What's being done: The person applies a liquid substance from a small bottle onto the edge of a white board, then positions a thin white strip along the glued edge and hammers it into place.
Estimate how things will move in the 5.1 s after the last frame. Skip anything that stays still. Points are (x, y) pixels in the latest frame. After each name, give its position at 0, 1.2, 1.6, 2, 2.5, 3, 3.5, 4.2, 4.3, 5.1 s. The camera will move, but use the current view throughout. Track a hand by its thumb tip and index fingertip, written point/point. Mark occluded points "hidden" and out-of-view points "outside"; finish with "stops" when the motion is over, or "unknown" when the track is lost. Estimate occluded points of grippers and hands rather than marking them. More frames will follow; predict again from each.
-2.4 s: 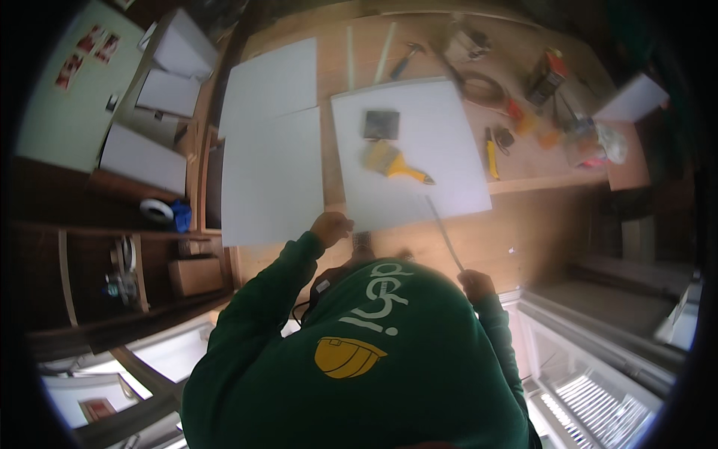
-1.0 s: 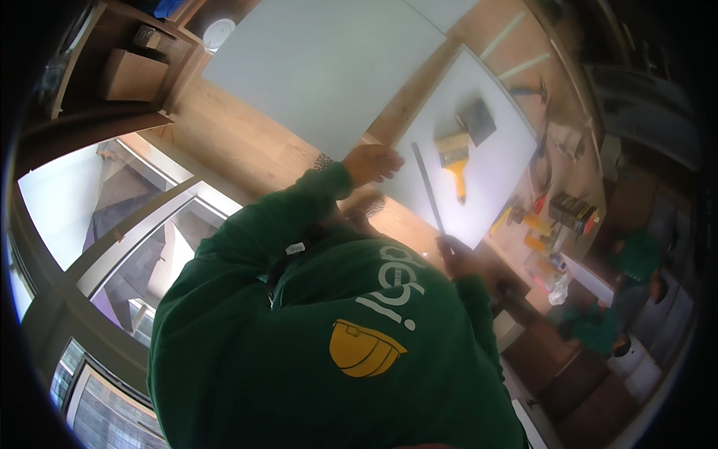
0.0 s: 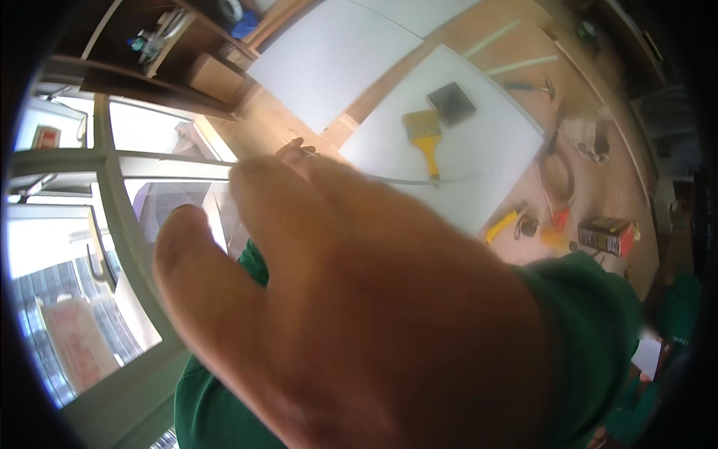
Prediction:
thin white edge strip: (395, 182) (371, 190) (371, 190) (371, 185) (371, 185) (369, 184) (367, 181) stops
left hand: (296, 139)/(299, 141) (351, 159)/(354, 160) (352, 153)/(355, 154) (353, 154)/(356, 155) (355, 153)/(357, 154) (353, 151)/(357, 153) (351, 151)/(355, 154) (352, 150)/(355, 153) (350, 151)/(352, 152) (344, 148)/(348, 150)
right hand: (317, 338)/(233, 288) (371, 127)/(368, 108) (369, 127)/(368, 108) (369, 128)/(367, 110) (368, 128)/(366, 110) stops

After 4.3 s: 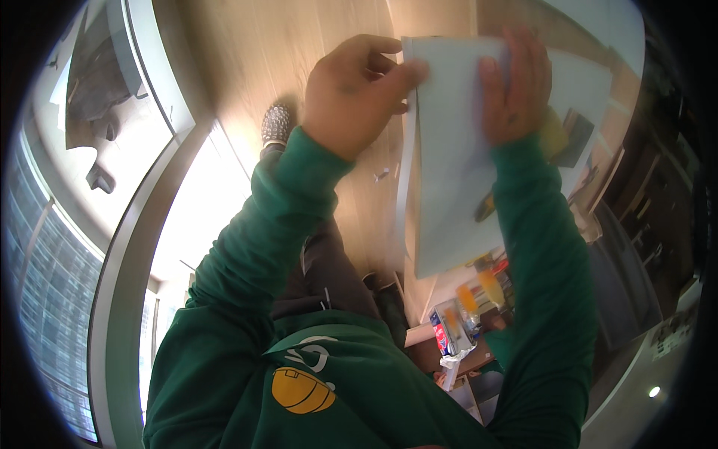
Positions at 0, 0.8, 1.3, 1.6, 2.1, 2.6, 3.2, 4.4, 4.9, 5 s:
left hand: (417, 69)/(401, 58) (413, 54)/(406, 55) (415, 52)/(406, 49) (413, 54)/(406, 50) (401, 38)/(401, 54) (394, 34)/(396, 52) (401, 83)/(403, 78) (421, 90)/(407, 85) (418, 91)/(404, 81) (412, 78)/(403, 70)

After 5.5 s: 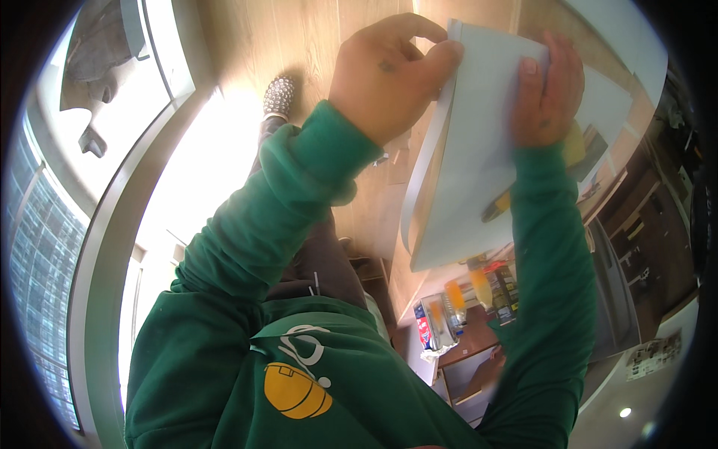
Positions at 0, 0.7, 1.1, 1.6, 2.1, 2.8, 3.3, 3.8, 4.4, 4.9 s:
thin white edge strip: (427, 146) (432, 148) (432, 149) (429, 159) (429, 167) (434, 167) (434, 170) (432, 165) (437, 162) (439, 160)
left hand: (457, 51)/(442, 47) (449, 97)/(437, 85) (445, 97)/(434, 85) (442, 125)/(429, 107) (453, 126)/(441, 108) (438, 157)/(430, 141) (440, 155)/(431, 140) (432, 176)/(424, 158) (441, 174)/(427, 157) (444, 178)/(429, 158)
right hand: (521, 58)/(544, 33) (529, 60)/(545, 33) (529, 62)/(545, 35) (536, 67)/(556, 44) (539, 62)/(556, 38) stops

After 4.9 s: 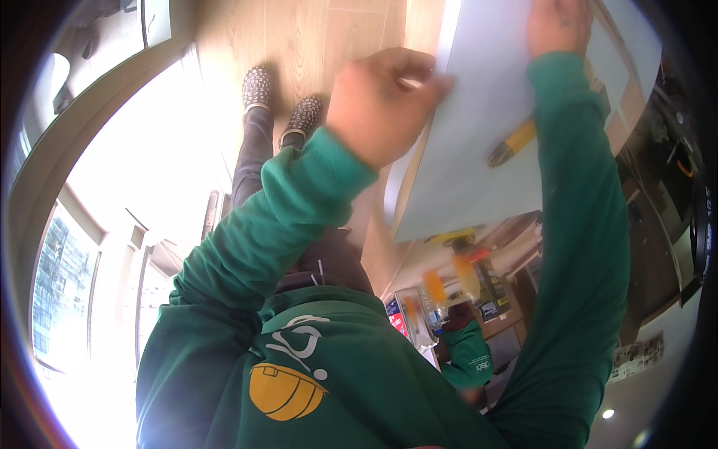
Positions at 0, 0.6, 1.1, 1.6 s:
thin white edge strip: (440, 70) (439, 80) stops
left hand: (447, 87)/(426, 71) (438, 112)/(421, 95) (434, 132)/(420, 111) (433, 142)/(421, 122)

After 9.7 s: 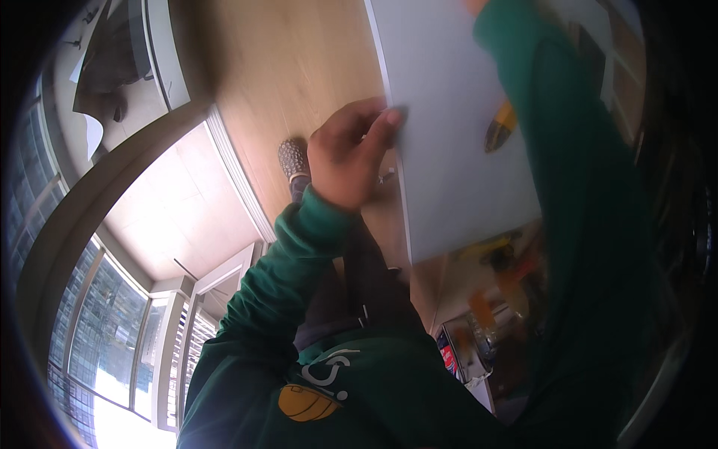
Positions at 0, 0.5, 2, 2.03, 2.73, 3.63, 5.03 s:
thin white edge strip: (388, 95) (370, 56) (376, 63) (376, 65) (386, 72) (369, 79) hidden
left hand: (393, 114)/(387, 106) outside outside outside (388, 107)/(391, 81) (269, 201)/(267, 221) outside
right hand: outside outside outside outside outside outside (243, 215)/(241, 220)

